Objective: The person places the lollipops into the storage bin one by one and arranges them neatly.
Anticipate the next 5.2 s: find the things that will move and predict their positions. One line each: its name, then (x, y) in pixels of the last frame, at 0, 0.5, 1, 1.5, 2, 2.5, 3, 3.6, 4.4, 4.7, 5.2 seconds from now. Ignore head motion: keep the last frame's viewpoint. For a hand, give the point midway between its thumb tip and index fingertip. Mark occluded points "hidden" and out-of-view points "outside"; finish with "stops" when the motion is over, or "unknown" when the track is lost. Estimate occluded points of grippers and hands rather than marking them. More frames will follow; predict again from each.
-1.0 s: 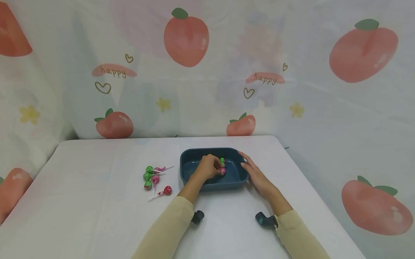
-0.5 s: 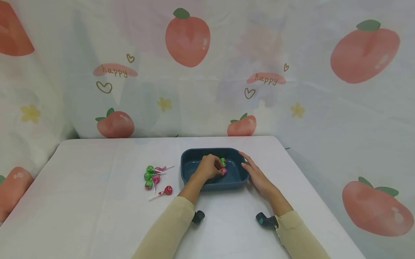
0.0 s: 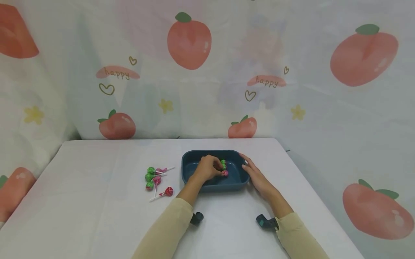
green lollipop: (151, 170) (151, 170) (151, 170) (151, 170) (151, 171) (150, 171) (150, 171) (145, 167) stops
left hand: (230, 171) (227, 170) (216, 170) (209, 174) (189, 172) (169, 171) (164, 169) (153, 164) (154, 170) stops

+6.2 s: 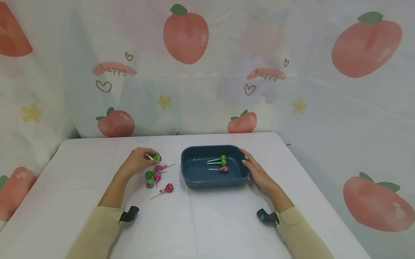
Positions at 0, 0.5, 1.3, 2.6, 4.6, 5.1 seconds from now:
green lollipop: (158, 158) (167, 156) (186, 154) (216, 168) (225, 174) (225, 173)
left hand: (167, 159) (177, 157) (196, 155) (225, 169) (233, 172) (232, 171)

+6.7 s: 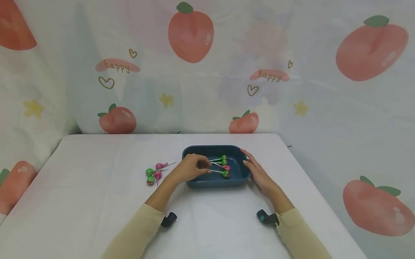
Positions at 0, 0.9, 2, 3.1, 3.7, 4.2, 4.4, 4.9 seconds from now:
magenta lollipop: (159, 166) hidden hidden (152, 160) stops
left hand: (218, 169) (194, 163) (172, 161) (160, 158) (159, 160) stops

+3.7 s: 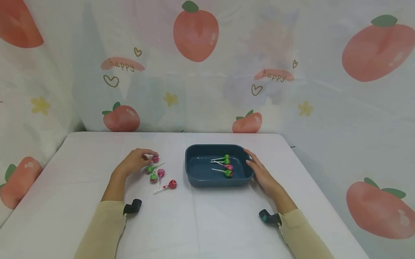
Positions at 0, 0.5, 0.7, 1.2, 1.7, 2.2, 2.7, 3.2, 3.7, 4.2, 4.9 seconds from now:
magenta lollipop: (156, 159) (155, 160) (155, 160) (155, 160) (157, 157) (163, 153) (172, 155) (180, 156) (192, 160) (205, 163) (218, 169)
left hand: (163, 158) (163, 161) (165, 161) (165, 161) (167, 157) (173, 155) (182, 156) (190, 157) (202, 161) (214, 165) (228, 170)

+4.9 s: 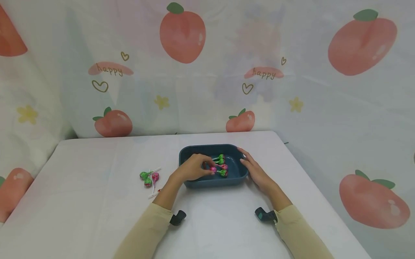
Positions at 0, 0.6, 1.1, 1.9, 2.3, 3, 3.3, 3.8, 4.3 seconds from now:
magenta lollipop: (213, 170) (223, 173) (226, 174) hidden hidden (224, 177) stops
left hand: (222, 170) (233, 172) (234, 174) (234, 174) (234, 173) (232, 169) (226, 169) (209, 169) (189, 164)

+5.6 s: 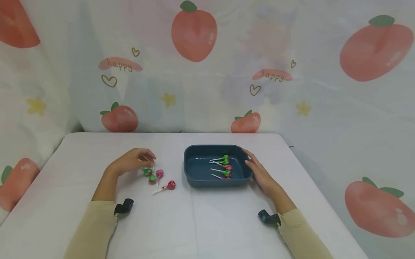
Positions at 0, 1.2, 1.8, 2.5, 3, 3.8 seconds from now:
green lollipop: (147, 171) (147, 171) (151, 163) (170, 153) (184, 151) (204, 153)
left hand: (162, 163) (156, 173) (160, 165) (180, 155) (193, 152) (212, 154)

